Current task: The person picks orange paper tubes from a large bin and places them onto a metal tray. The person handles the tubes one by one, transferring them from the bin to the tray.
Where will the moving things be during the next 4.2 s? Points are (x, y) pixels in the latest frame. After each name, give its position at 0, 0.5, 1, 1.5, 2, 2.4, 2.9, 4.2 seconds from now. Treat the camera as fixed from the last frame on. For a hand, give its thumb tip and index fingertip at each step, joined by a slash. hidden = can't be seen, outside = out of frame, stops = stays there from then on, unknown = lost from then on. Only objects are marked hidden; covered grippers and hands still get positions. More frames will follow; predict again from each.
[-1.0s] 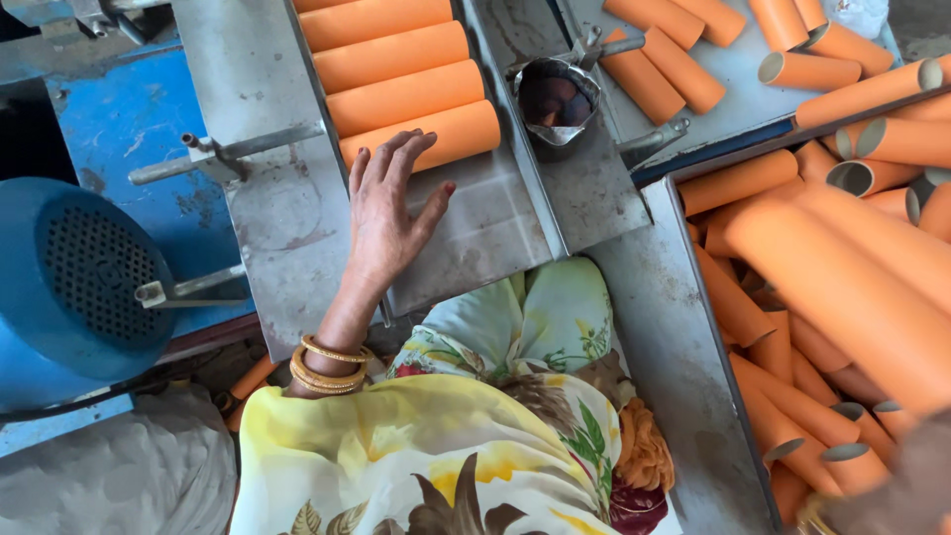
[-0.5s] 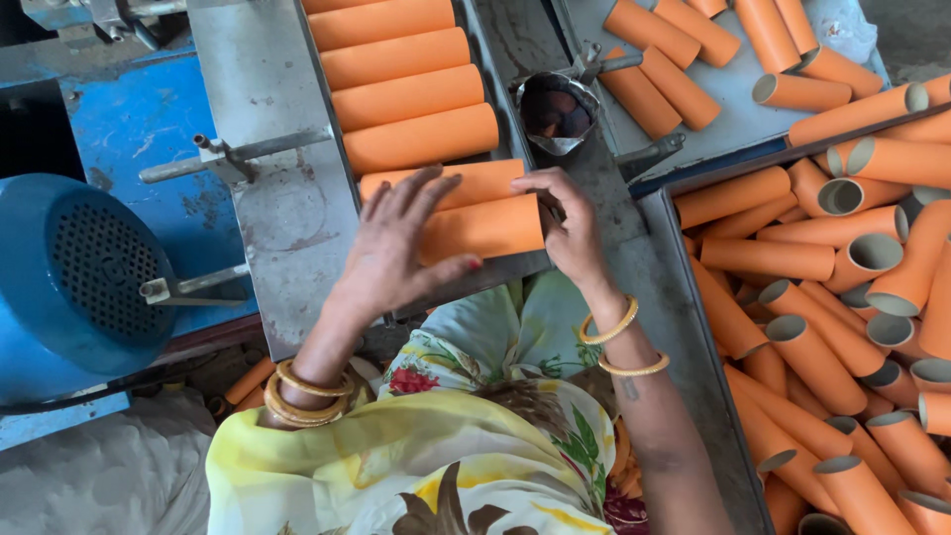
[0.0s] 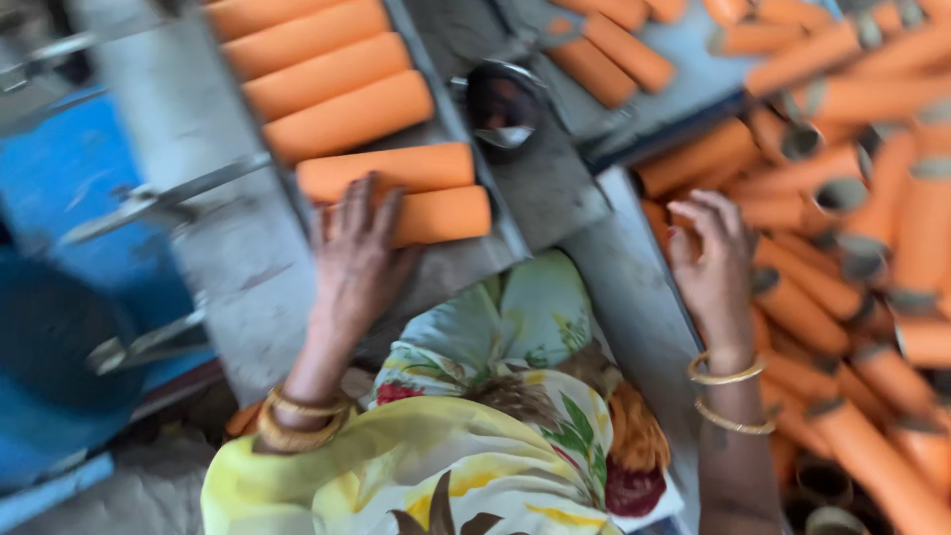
pair of orange paper tubes: (404, 193) (438, 187) (434, 185) (456, 145) stops
orange paper tube: hidden (817, 313) (831, 325) (680, 294) (421, 188) (424, 187) (376, 135) (376, 135)
orange paper tube: hidden (712, 273) (712, 273) (712, 273) (712, 273) (748, 277) (633, 380) (387, 161)
left hand: (417, 252)/(393, 189) (421, 245)/(393, 193) (418, 245)/(396, 193) (559, 354)/(582, 279) (411, 239)/(397, 174) (414, 241)/(401, 179) (577, 363)/(644, 336) (417, 235)/(393, 177)
right hand: (675, 234)/(676, 210) (765, 331)/(795, 320) (786, 324)/(787, 306) (734, 381)/(740, 378) (730, 314)/(758, 273) (761, 307)/(805, 271) (697, 454)/(743, 393) (878, 435)/(895, 429)

